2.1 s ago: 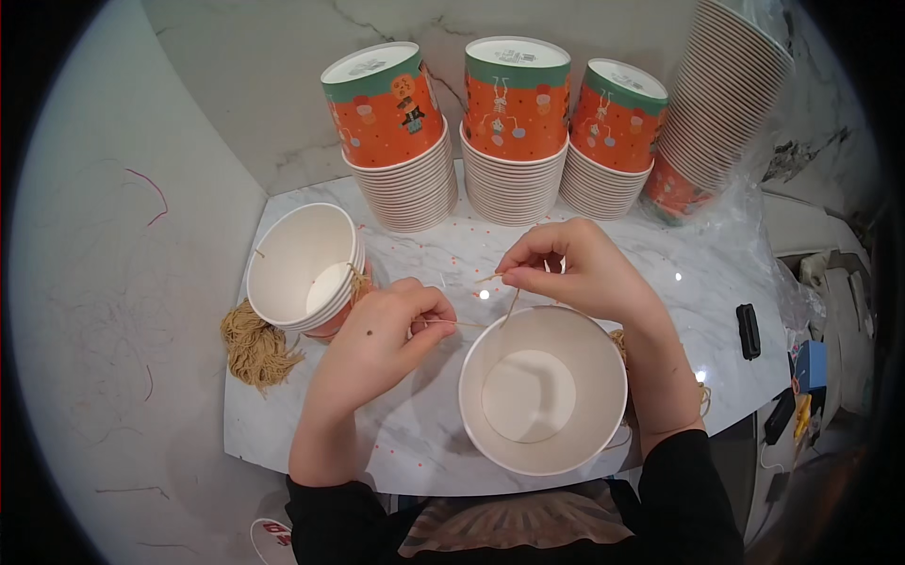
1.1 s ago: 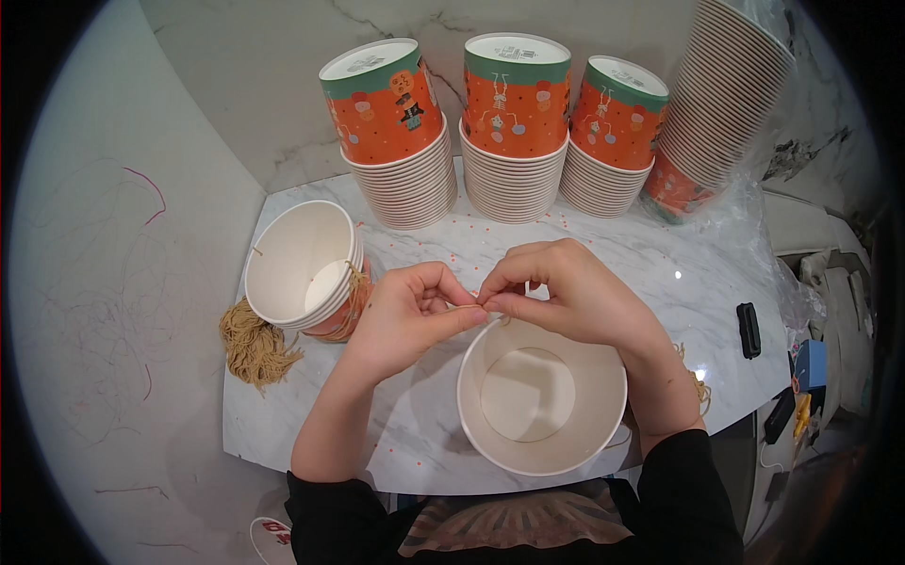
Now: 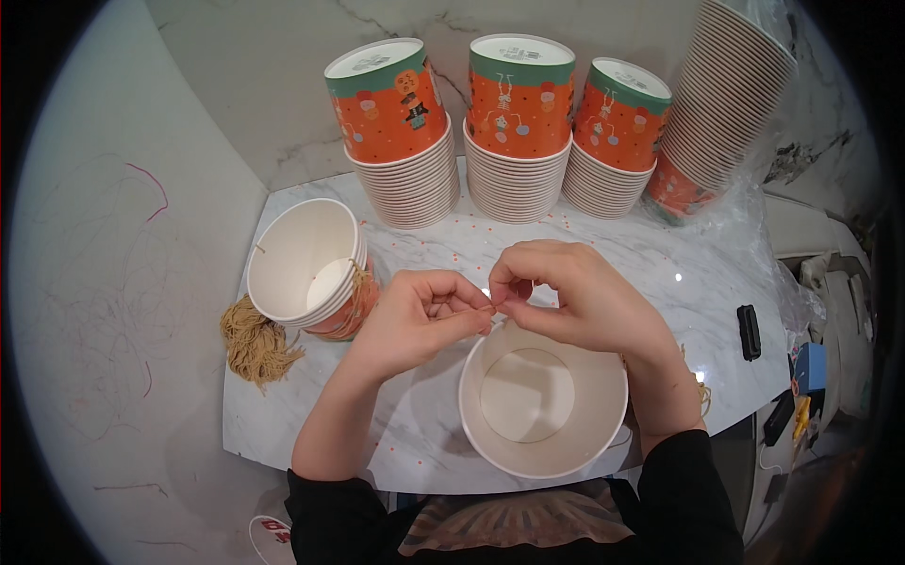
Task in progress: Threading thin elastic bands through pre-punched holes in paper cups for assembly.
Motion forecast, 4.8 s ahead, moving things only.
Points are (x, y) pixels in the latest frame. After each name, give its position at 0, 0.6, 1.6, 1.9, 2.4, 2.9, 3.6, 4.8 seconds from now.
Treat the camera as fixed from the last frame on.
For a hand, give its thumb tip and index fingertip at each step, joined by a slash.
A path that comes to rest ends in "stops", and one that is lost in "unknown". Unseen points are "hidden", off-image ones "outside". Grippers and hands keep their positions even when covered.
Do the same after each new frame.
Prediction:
orange and green paper cup: (543, 393) (543, 393) (524, 374) (529, 375) (528, 376) (526, 375) (522, 363) (521, 362)
thin tan elastic string: (493, 312) (487, 313) (485, 278) stops
left hand: (483, 321)/(488, 311) (485, 291)/(488, 294) (479, 275)/(480, 264) (477, 274)/(477, 260) (476, 270)/(478, 258) (479, 275)/(477, 263) (477, 272)/(470, 265) (487, 280)/(477, 272)
right hand: (510, 312)/(509, 295) (496, 337)/(501, 307) (499, 278)/(497, 274) (496, 265)/(494, 268) (492, 268)/(499, 266) (495, 275)/(503, 266) (500, 262)/(498, 259) (497, 273)/(502, 268)

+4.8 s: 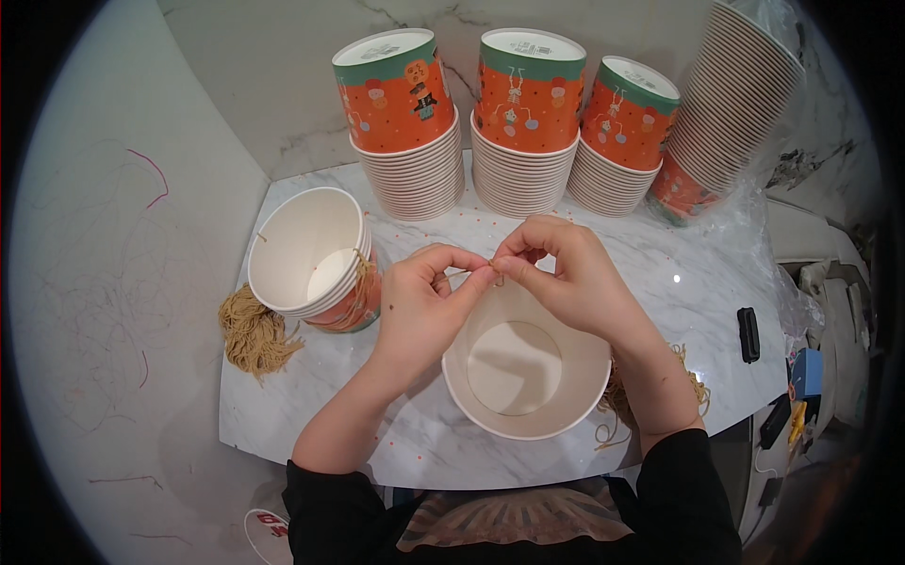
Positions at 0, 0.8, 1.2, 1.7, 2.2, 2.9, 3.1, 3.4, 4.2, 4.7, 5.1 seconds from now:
orange and green paper cup: (526, 357) (527, 358) (527, 357) (527, 357) (526, 356) (526, 356) (528, 356) (527, 356) (542, 391) stops
thin tan elastic string: (492, 268) (483, 268) (485, 268) (489, 271) (492, 273) (491, 267) (490, 270) (484, 272) (494, 284) (486, 285) (479, 283)
left hand: (493, 273)/(482, 265) (463, 272)/(461, 273) (469, 265)/(467, 246) (476, 280)/(472, 273) (475, 277)/(470, 273) (473, 272)/(472, 265) (474, 276)/(469, 276) (468, 272)/(465, 269) (474, 273)/(470, 269) (469, 272)/(467, 265) (468, 265)/(461, 250)
right hand: (504, 266)/(509, 262) (504, 270)/(512, 265) (506, 271)/(513, 266) (514, 272)/(522, 266) (517, 279)/(531, 264) (504, 268)/(513, 262) (505, 265)/(512, 260) (505, 282)/(510, 275) (493, 262)/(497, 275) (486, 280)/(488, 286) (491, 292)/(493, 295)

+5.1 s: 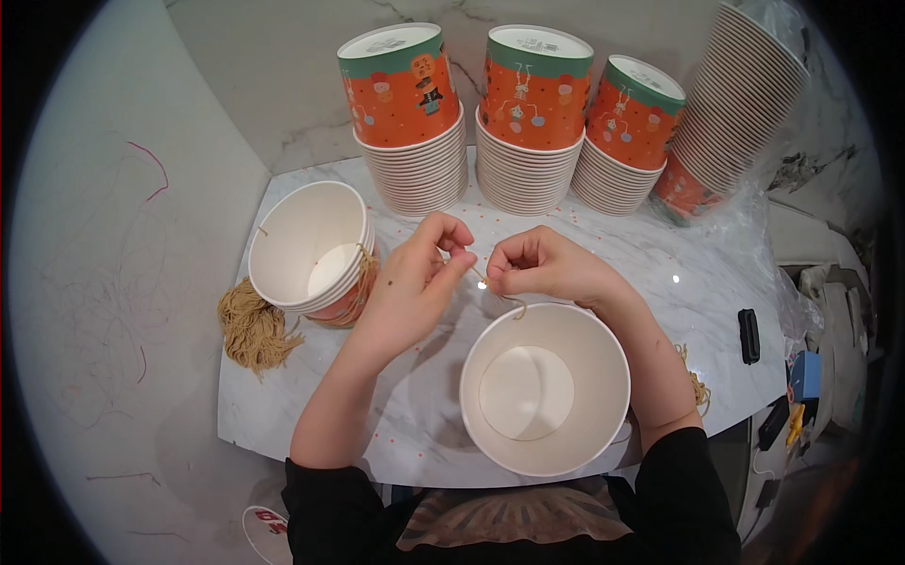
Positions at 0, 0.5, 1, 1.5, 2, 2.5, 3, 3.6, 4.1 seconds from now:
orange and green paper cup: (544, 390) (544, 390) (543, 382) (538, 378) (525, 381) (529, 383) (535, 376) (537, 376) (525, 373)
thin tan elastic string: (484, 280) (474, 276) (469, 275) (503, 302) (491, 296) (487, 293) (487, 292) (488, 296) (477, 290)
left hand: (473, 262)/(466, 246) (448, 249)/(440, 234) (421, 239)/(416, 223) (505, 322)/(505, 296) (472, 291)/(469, 262) (486, 305)/(472, 289) (478, 294)/(466, 291) (470, 293)/(460, 292) (471, 264)/(459, 253)
right hand: (495, 289)/(497, 292) (509, 294)/(505, 299) (513, 299)/(510, 301) (502, 294)/(495, 298) (500, 294)/(493, 298) (495, 295)/(492, 299) (494, 293)/(492, 303) (491, 294)/(489, 303) (478, 282)/(472, 294)

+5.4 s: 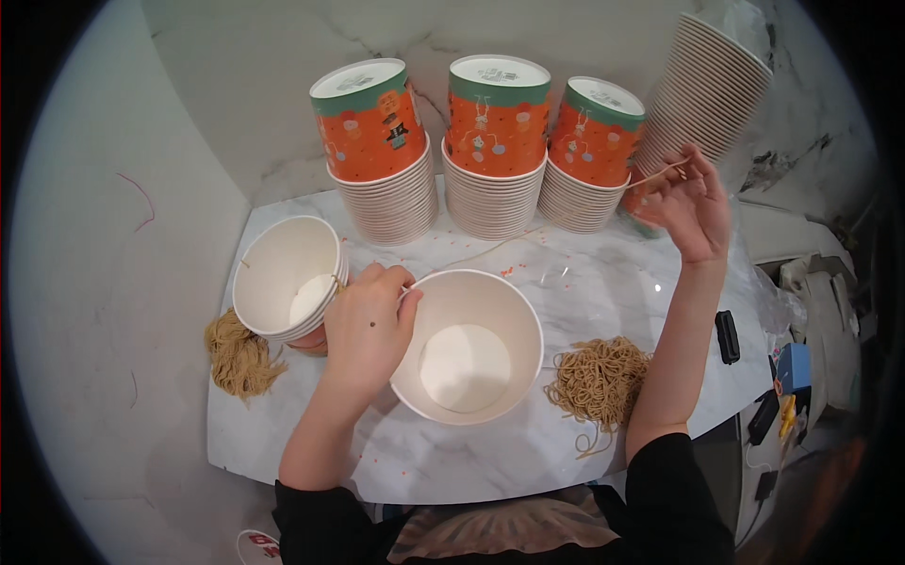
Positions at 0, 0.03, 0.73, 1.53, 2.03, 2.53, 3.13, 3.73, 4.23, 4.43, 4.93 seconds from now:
orange and green paper cup: (467, 346) (466, 343) (453, 331) (453, 331) (453, 331) (453, 331) (453, 331) (453, 331) (452, 327) (447, 315) (491, 321)
thin tan elastic string: (530, 234) (529, 235) (498, 319) (495, 321) (479, 323) (479, 324) (472, 326) (485, 318) (504, 288) (519, 272) (511, 280)
left hand: (420, 297)/(412, 290) (417, 295)/(408, 288) (482, 356)/(488, 292) (473, 339)/(478, 322) (464, 329)/(465, 324) (458, 324)/(466, 337) (458, 323)/(462, 341) (471, 338)/(469, 337) (483, 409)/(502, 364) (473, 395)/(497, 355) (458, 342)/(463, 291)
right hand: (699, 157)/(690, 151) (692, 156)/(680, 153) (520, 322)/(521, 325) (514, 320)/(522, 311) (488, 326)/(478, 308) (499, 329)/(501, 318) (495, 335)/(493, 320) (503, 316)/(502, 307) (519, 288)/(517, 282) (532, 274)/(532, 268) (531, 283)/(532, 272)

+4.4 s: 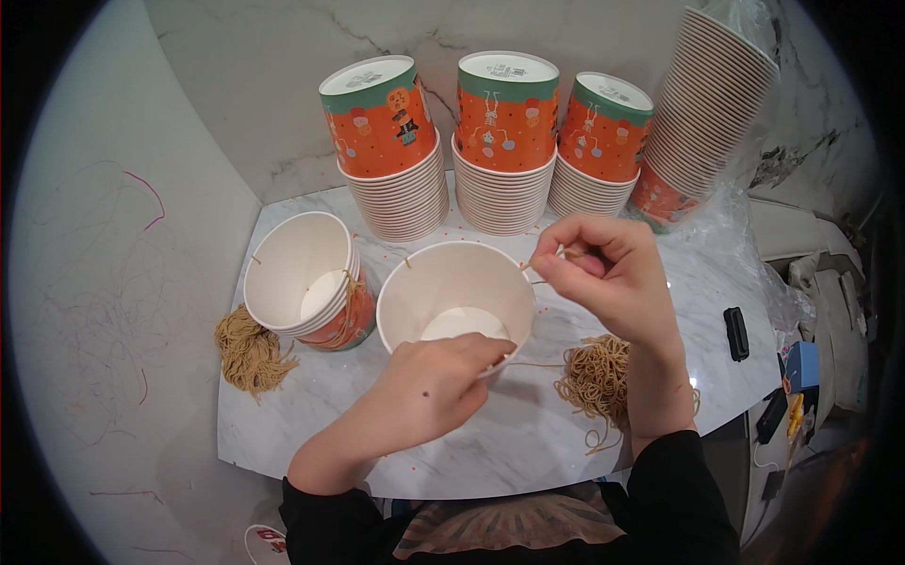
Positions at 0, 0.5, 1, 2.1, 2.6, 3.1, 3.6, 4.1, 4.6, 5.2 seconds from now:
orange and green paper cup: (455, 311) (499, 316) (495, 319) (487, 319) (484, 329) (476, 323) (480, 334) (479, 418) (516, 403) (521, 394)
thin tan elastic string: (527, 267) (519, 275) (491, 292) (492, 288) (484, 295) (485, 295) (488, 293) (485, 322) (473, 325) (464, 310)
left hand: (481, 390)/(506, 350) (467, 337)/(471, 286) (472, 337)/(473, 283) (464, 310)/(478, 276) (460, 300)/(477, 281) (468, 303)/(479, 292) (459, 304)/(465, 296) (467, 335)/(469, 325) (464, 318)/(464, 306) (453, 318)/(449, 296)
right hand: (540, 269)/(540, 263) (540, 277)/(540, 267) (516, 293)/(519, 282) (508, 301)/(509, 285) (505, 304)/(508, 294) (503, 308)/(507, 296) (510, 304)/(510, 291) (507, 325)/(496, 317) (486, 337)/(486, 324) (494, 323)/(490, 314)

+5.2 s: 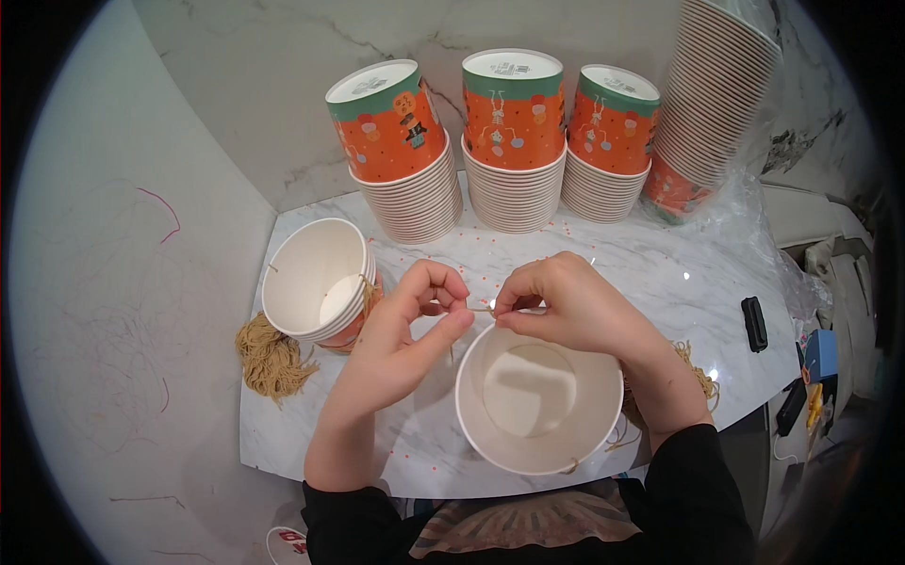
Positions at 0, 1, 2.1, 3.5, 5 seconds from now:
orange and green paper cup: (539, 391) (533, 389) (533, 389) (526, 390) (523, 380)
thin tan elastic string: (479, 309) (462, 387) (462, 384) (462, 376) (461, 367)
left hand: (468, 318)/(464, 296) (462, 330)/(456, 318) (483, 309)/(474, 303) (483, 305)/(486, 300) (474, 296)/(474, 288)
right hand: (510, 321)/(506, 312) (502, 306)/(504, 302) (500, 299)/(500, 295) (507, 313)/(504, 299) (500, 309)/(503, 299)

